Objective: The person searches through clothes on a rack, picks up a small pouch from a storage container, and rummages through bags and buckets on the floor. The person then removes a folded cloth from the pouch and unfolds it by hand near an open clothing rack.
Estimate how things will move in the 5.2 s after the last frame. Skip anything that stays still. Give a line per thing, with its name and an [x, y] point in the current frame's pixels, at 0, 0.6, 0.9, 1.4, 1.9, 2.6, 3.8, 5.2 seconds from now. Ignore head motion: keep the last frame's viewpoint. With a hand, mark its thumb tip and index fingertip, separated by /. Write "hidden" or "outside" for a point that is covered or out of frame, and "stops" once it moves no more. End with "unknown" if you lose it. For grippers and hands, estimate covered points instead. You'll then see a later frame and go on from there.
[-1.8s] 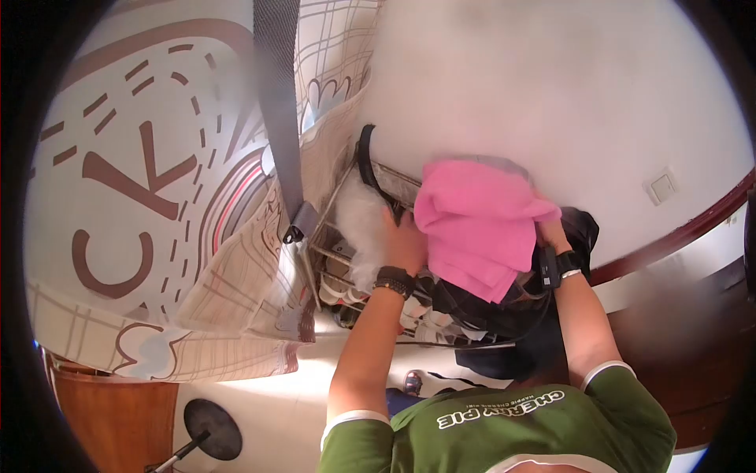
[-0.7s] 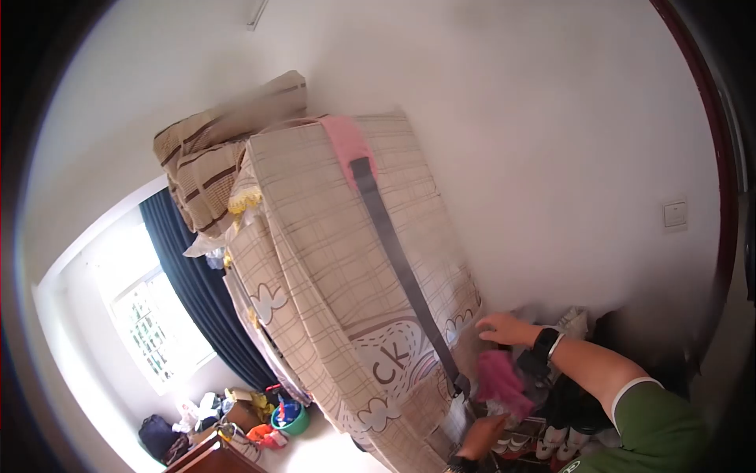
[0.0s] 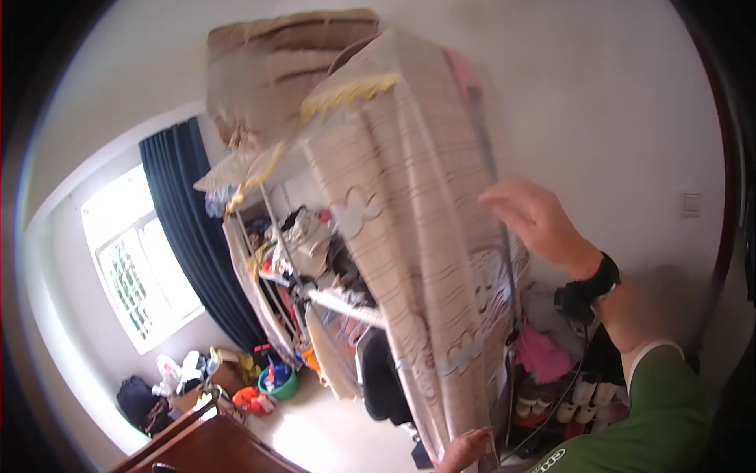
left hand: [485, 441]/[486, 432] outside outside outside [296, 459]/[286, 444] [256, 376]/[249, 365] [180, 375]/[173, 369] unknown
right hand: [497, 218]/[487, 204] [466, 435]/[455, 428] [436, 448]/[425, 443] [355, 456]/[346, 452] [316, 407]/[310, 404] [285, 354]/[282, 353] [208, 357]/[206, 358] [126, 416]/[126, 417]

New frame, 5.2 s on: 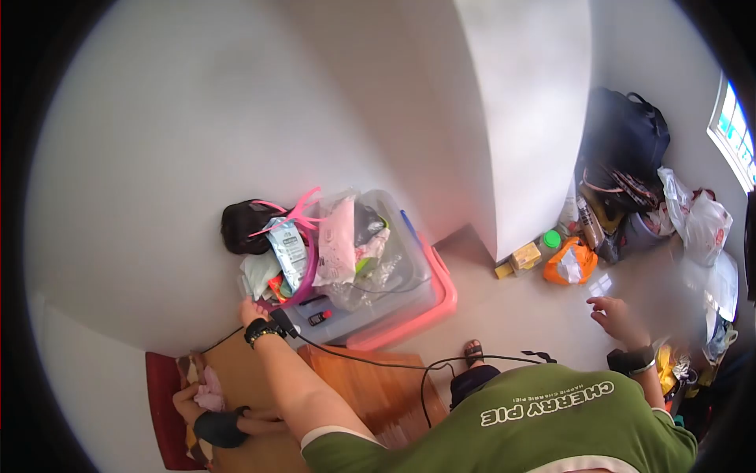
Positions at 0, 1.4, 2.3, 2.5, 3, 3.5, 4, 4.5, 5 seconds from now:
pale green-white soft pouch: [260, 273] [287, 247] [515, 229] [513, 235] [514, 243] [515, 243] [522, 237] [526, 252] [518, 237]
left hand: [244, 294]/[247, 298] [283, 272]/[268, 279] [473, 244]/[450, 217] [465, 244]/[455, 225] [484, 236]/[477, 229] [489, 232]/[486, 228] [512, 237]/[505, 230] [511, 243]/[510, 240] [485, 232]/[496, 223]
right hand: [595, 316]/[593, 304] [518, 253]/[512, 238] [543, 221]/[533, 220] [547, 218]/[534, 220] [518, 255]/[513, 227] [520, 235]/[523, 231] [522, 235]/[522, 229] [528, 235]/[528, 226] [538, 226]/[534, 220]

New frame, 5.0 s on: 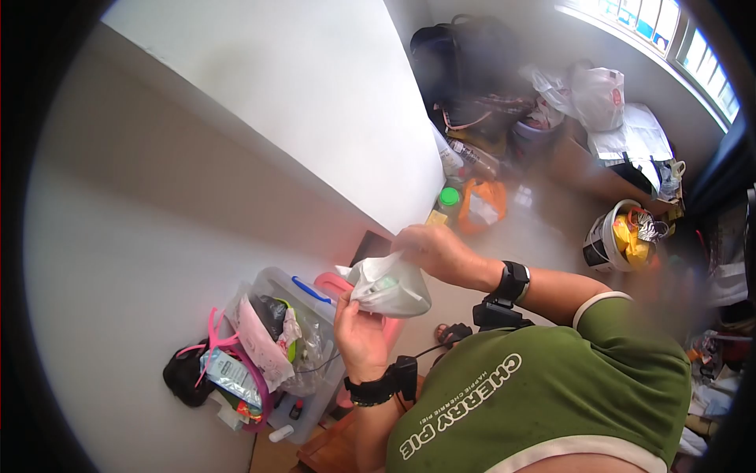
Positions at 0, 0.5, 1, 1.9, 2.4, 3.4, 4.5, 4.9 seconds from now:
pale green-white soft pouch: [387, 287] [381, 288] [378, 292] [378, 289] [373, 281] [397, 291] [383, 314] [384, 305]
left hand: [352, 303]/[359, 284] [351, 298]/[360, 281] [351, 304]/[356, 284] [351, 304]/[349, 280] [345, 310]/[341, 294] [360, 291]/[355, 285] [350, 306]/[350, 299] [350, 311]/[355, 306]
right hand: [405, 254]/[398, 250] [399, 292]/[394, 288] [399, 300]/[388, 270] [407, 284]/[390, 268] [409, 290]/[393, 268] [415, 274]/[397, 269] [416, 288]/[408, 282] [417, 268]/[400, 261]

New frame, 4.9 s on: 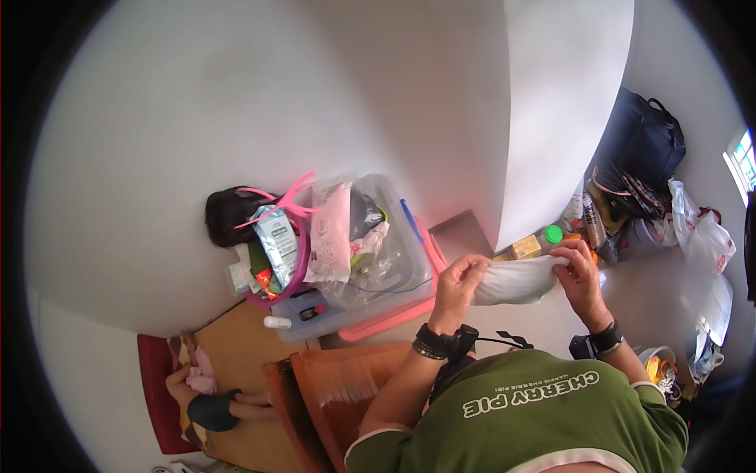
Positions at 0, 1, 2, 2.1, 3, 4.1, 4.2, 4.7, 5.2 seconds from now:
pale green-white soft pouch: [515, 280] [567, 264] [566, 272] [564, 289] [582, 294] [584, 299] [582, 298] [567, 294] [547, 289]
left hand: [486, 264]/[489, 263] [356, 245]/[336, 225] [350, 247]/[335, 229] [352, 248]/[337, 230] [372, 288]/[364, 276] [371, 290]/[368, 284] [353, 286]/[345, 278] [285, 272]/[270, 266] [296, 261]/[288, 252]
right hand: [557, 270]/[554, 255] [589, 263]/[587, 262] [579, 276]/[588, 255] [575, 284]/[578, 269] [611, 275]/[604, 270] [612, 288]/[605, 281] [611, 287]/[604, 280] [597, 279]/[590, 273] [576, 272]/[569, 268]

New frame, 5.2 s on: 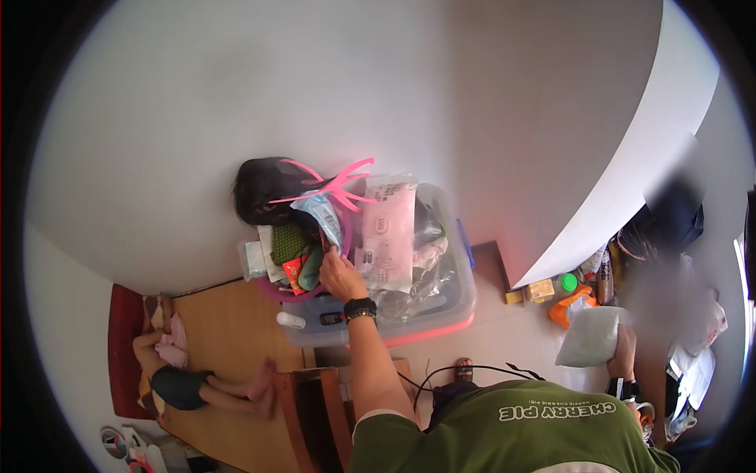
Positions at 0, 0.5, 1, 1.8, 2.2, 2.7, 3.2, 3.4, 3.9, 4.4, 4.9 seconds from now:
pale green-white soft pouch: [591, 337] [583, 328] [583, 329] [586, 334] [586, 336] [585, 339] [578, 333] [577, 332] [586, 341] [606, 381] [611, 413]
left hand: [341, 260]/[335, 247] [341, 257]/[338, 239] [337, 258]/[329, 242] [320, 262]/[312, 258] [341, 253]/[333, 251] [297, 261]/[285, 265] [323, 255]/[309, 251] [325, 255]/[310, 250] [320, 255]/[306, 253] [449, 259]/[434, 243] [611, 402]/[610, 393]
right hand: [619, 326]/[613, 321] [611, 313]/[604, 308] [611, 314]/[604, 310] [614, 320]/[608, 316] [613, 323]/[606, 319] [613, 325]/[606, 321] [605, 318]/[598, 315] [605, 317]/[598, 314] [611, 327]/[604, 325] [617, 368]/[614, 365] [625, 406]/[624, 394]

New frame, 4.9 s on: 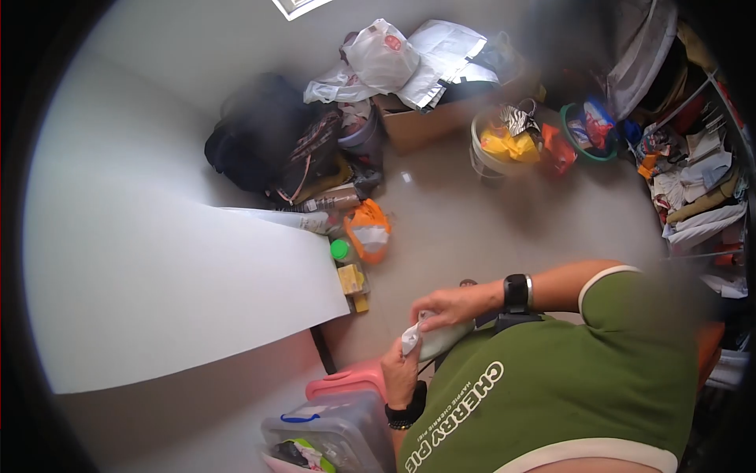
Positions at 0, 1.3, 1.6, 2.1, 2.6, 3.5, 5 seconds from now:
pale green-white soft pouch: [435, 338] [451, 264] [483, 263] [554, 216] [547, 158] [553, 88] [541, 157]
zebra-striped bag: [517, 119] [517, 119] [517, 119] [517, 119] [517, 119] [517, 119] [558, 94]
left hand: [420, 340]/[412, 331] [439, 235]/[448, 251] [488, 262]/[503, 213] [544, 230]/[553, 196] [536, 142]/[536, 143] [543, 69]/[541, 69] [523, 143]/[515, 137]
right hand: [423, 331]/[411, 322] [469, 283]/[456, 255] [493, 275]/[493, 261] [566, 219]/[561, 207] [604, 174]/[600, 171] [613, 130]/[609, 130] [582, 77]/[577, 80]

